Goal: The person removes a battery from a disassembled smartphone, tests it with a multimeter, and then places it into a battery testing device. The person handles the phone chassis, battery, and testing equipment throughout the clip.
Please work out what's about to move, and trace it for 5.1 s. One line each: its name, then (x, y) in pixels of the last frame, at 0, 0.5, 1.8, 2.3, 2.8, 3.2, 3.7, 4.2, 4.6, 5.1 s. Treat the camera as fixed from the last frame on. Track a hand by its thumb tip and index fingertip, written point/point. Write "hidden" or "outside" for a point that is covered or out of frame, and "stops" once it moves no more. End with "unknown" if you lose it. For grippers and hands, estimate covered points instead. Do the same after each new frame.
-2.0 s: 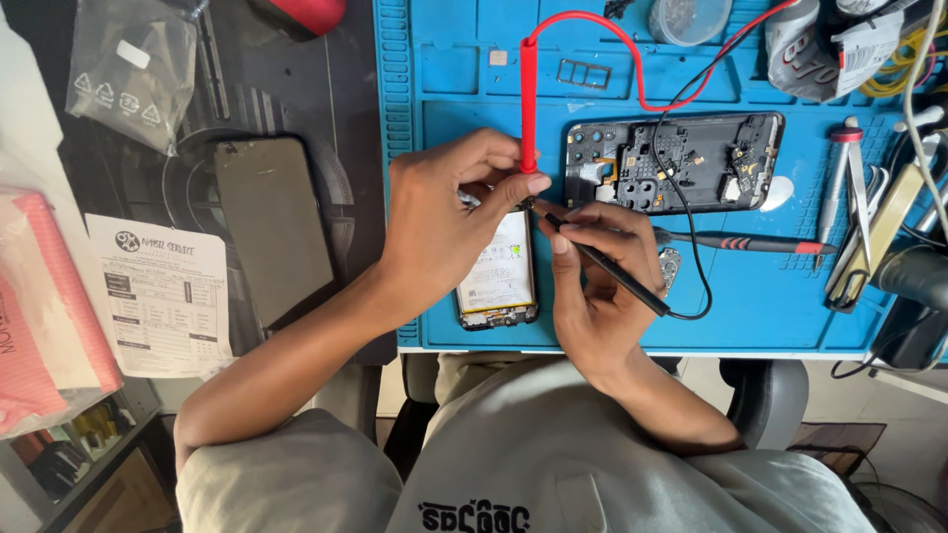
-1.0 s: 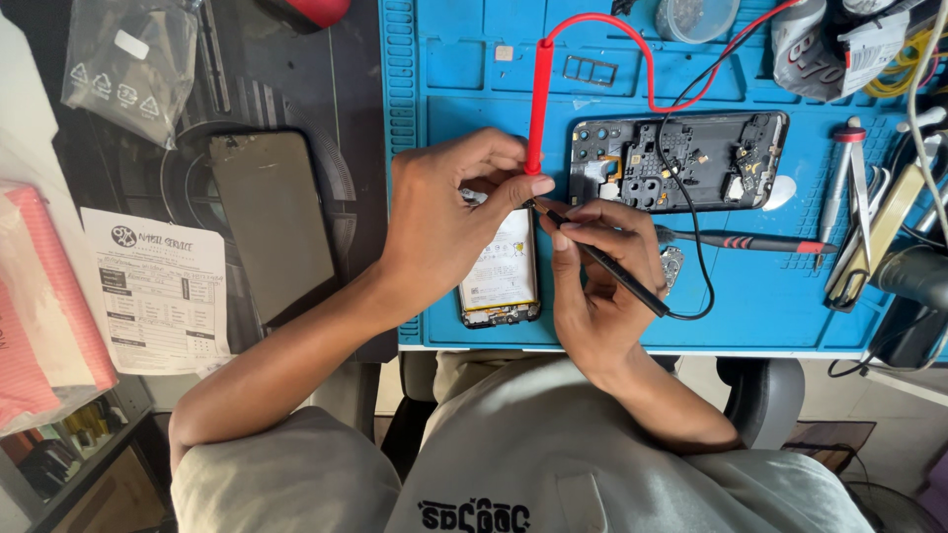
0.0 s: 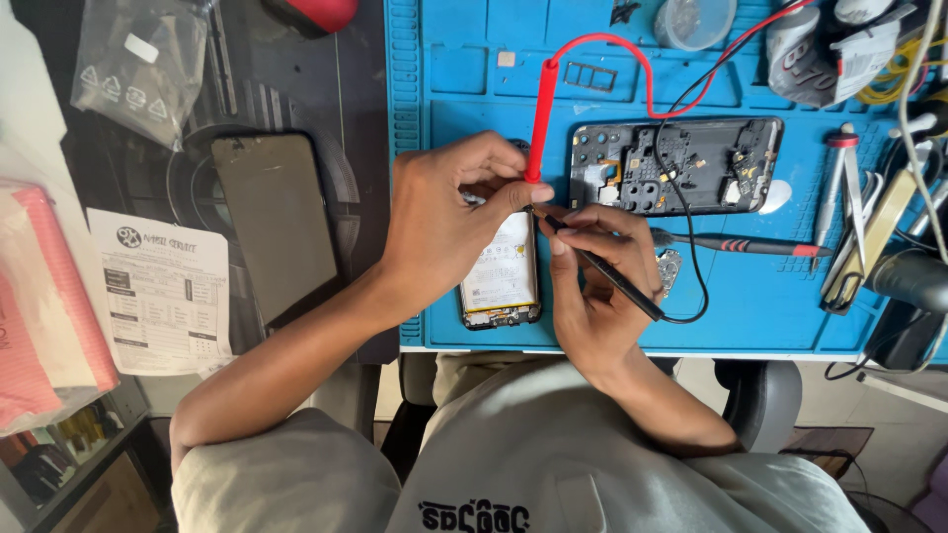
red multimeter probe: (541, 124) (529, 120) (542, 84) (458, 166) (563, 218) (559, 229) (580, 221) (514, 165) (523, 157) (526, 152)
black multimeter probe: (607, 271) (602, 263) (638, 224) (600, 244) (631, 239) (648, 220) (650, 211) (644, 209) (638, 215) (638, 218)
left hand: (544, 189)/(523, 176) (543, 173)/(526, 168) (513, 154)/(499, 135) (497, 204)/(475, 188) (522, 249)/(525, 214) (530, 251)/(526, 222) (521, 257)/(531, 215) (529, 211)/(507, 195) stops
right hand: (556, 239)/(568, 232) (558, 230)/(567, 221) (573, 216)/(585, 200) (549, 223)/(556, 216) (581, 216)/(590, 207) (591, 207)/(600, 190) (584, 204)/(597, 185) (579, 204)/(593, 189) (576, 206)/(589, 192) (575, 207)/(587, 196)

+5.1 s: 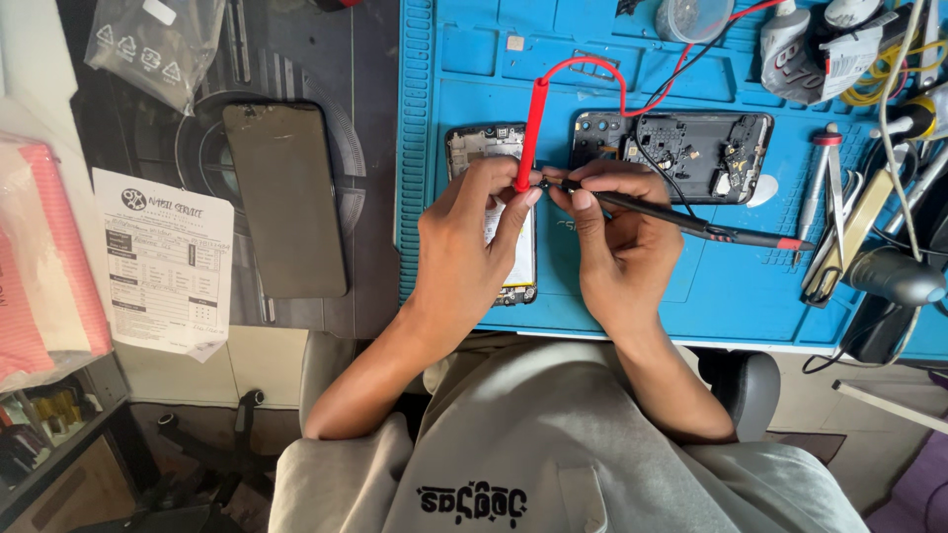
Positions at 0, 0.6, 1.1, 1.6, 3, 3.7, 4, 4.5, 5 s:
red multimeter probe: (532, 136) (521, 139) (496, 152) (498, 155) (514, 153) (499, 149) stops
black multimeter probe: (637, 206) (639, 205) (637, 204) (638, 204) (639, 202) (629, 201) (619, 213) (587, 258) (592, 251)
left hand: (535, 192)/(515, 173) (535, 185)/(513, 171) (531, 174)/(516, 159) (532, 176)/(519, 156) (551, 175)/(536, 160) (535, 171)/(521, 154) stops
right hand: (577, 194)/(589, 183) (575, 195)/(588, 185) (576, 195)/(589, 185) (575, 195)/(587, 185) (584, 196)/(590, 183) (573, 196)/(585, 183) (564, 196)/(574, 188) (549, 216)/(556, 212) (557, 213)/(564, 206)

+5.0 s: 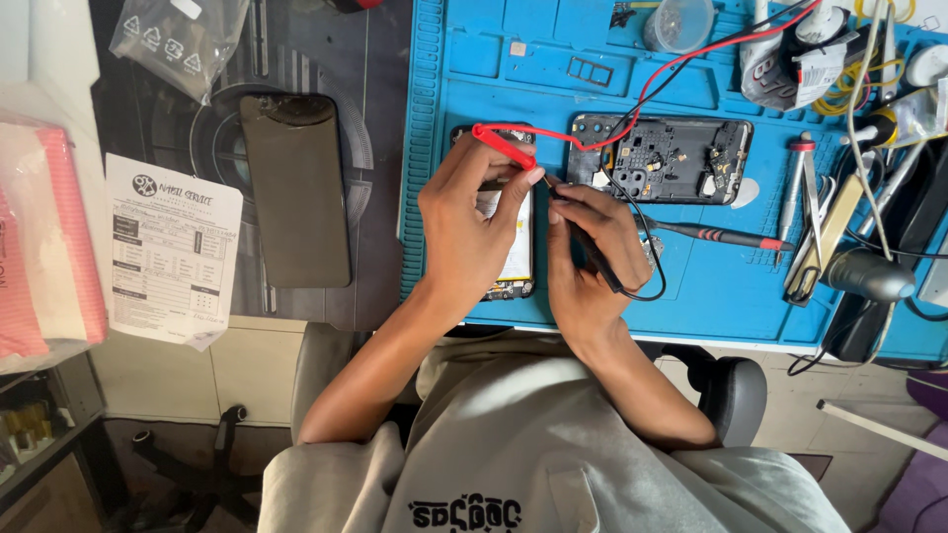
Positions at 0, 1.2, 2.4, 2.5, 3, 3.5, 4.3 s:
red multimeter probe: (505, 148) (519, 154) (545, 136) (563, 148) (564, 134) (570, 141) (563, 163)
black multimeter probe: (590, 246) (594, 249) (650, 228) (631, 210) (589, 173) (588, 176) (634, 215)
left hand: (535, 170)/(525, 152) (542, 173)/(532, 156) (520, 167)/(521, 148) (523, 175)/(525, 155) (526, 172)/(526, 147) (525, 177)/(527, 155) (524, 196)/(523, 175)
right hand: (556, 209)/(564, 201) (558, 211)/(565, 203) (606, 219)/(602, 207) (594, 217)/(575, 210) (544, 187)/(547, 185) (536, 192)/(532, 202) (579, 201)/(577, 188)

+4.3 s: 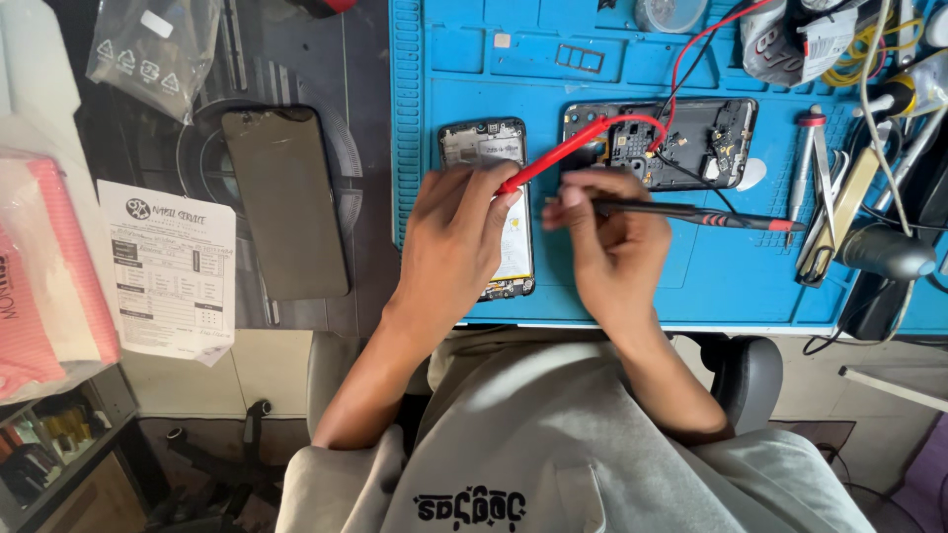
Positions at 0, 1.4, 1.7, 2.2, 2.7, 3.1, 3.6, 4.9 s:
red multimeter probe: (551, 157) (549, 177) (541, 164) (526, 144) (566, 76) (531, 88) stops
black multimeter probe: (630, 206) (630, 225) (602, 233) (585, 243) stops
left hand: (513, 193)/(510, 173) (510, 210)/(512, 187) (508, 209)/(502, 190) (510, 197)/(498, 178) (543, 150)/(544, 121) (532, 151)/(532, 127) (530, 156)/(530, 129) (533, 147)/(537, 126)
right hand: (572, 194)/(569, 181) (568, 202)/(574, 186) (548, 206)/(559, 188) (540, 213)/(551, 199) (541, 213)/(551, 197) (541, 212)/(551, 198) (540, 212)/(549, 197) (547, 211)/(557, 193)

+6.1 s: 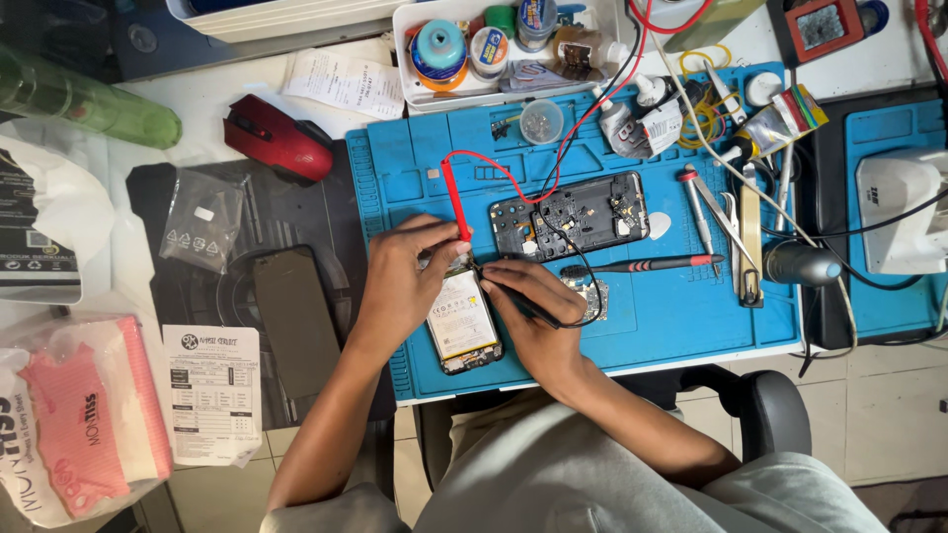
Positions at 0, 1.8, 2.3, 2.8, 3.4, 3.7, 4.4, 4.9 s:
smartphone chassis: (459, 306) (459, 306) (459, 306) (455, 271) (447, 231) (439, 233) (614, 245) (579, 245)
phone battery: (461, 317) (461, 317) (461, 317) (461, 288) (456, 249) (454, 251) (636, 277) (613, 272)
left hand: (465, 243)/(465, 228) outside outside (445, 127)/(411, 89) (438, 260)/(375, 235) (424, 281)/(384, 247) (548, 270)/(660, 215) (500, 311)/(642, 228)

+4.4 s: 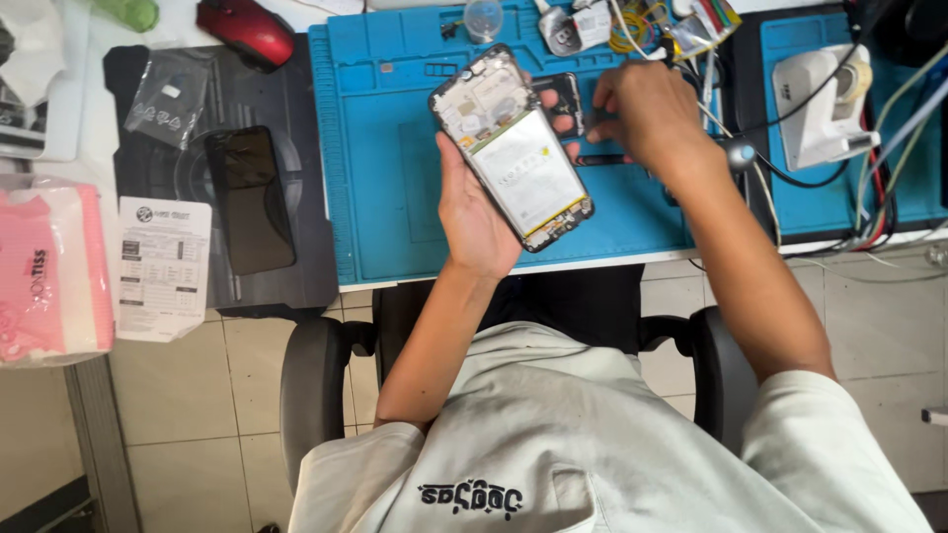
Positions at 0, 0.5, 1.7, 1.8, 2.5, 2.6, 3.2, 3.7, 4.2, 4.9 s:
smartphone chassis: (511, 147) (475, 137) (465, 119) (466, 119) (441, 136) (437, 140) (458, 152) (459, 132) (427, 135) (416, 176)
phone battery: (527, 170) (504, 159) (504, 148) (504, 148) (479, 161) (476, 158) (481, 160) (493, 150) (525, 131) (605, 199)
left hand: (433, 132)/(518, 87) (386, 151)/(492, 82) (364, 184)/(475, 66) (366, 183)/(476, 65) (380, 215)/(429, 89) (401, 221)/(428, 93) (492, 188)/(423, 110) (466, 185)/(440, 87) (357, 151)/(413, 79) (416, 157)/(364, 142)
right hand: (597, 139)/(602, 112) (592, 149)/(604, 136) (525, 185)/(527, 166) (525, 185)/(527, 166) (521, 190)/(530, 173) (520, 197)/(533, 183) (520, 191)/(527, 184) (525, 175)/(536, 162) (565, 144)/(584, 142) (663, 205)/(670, 199)

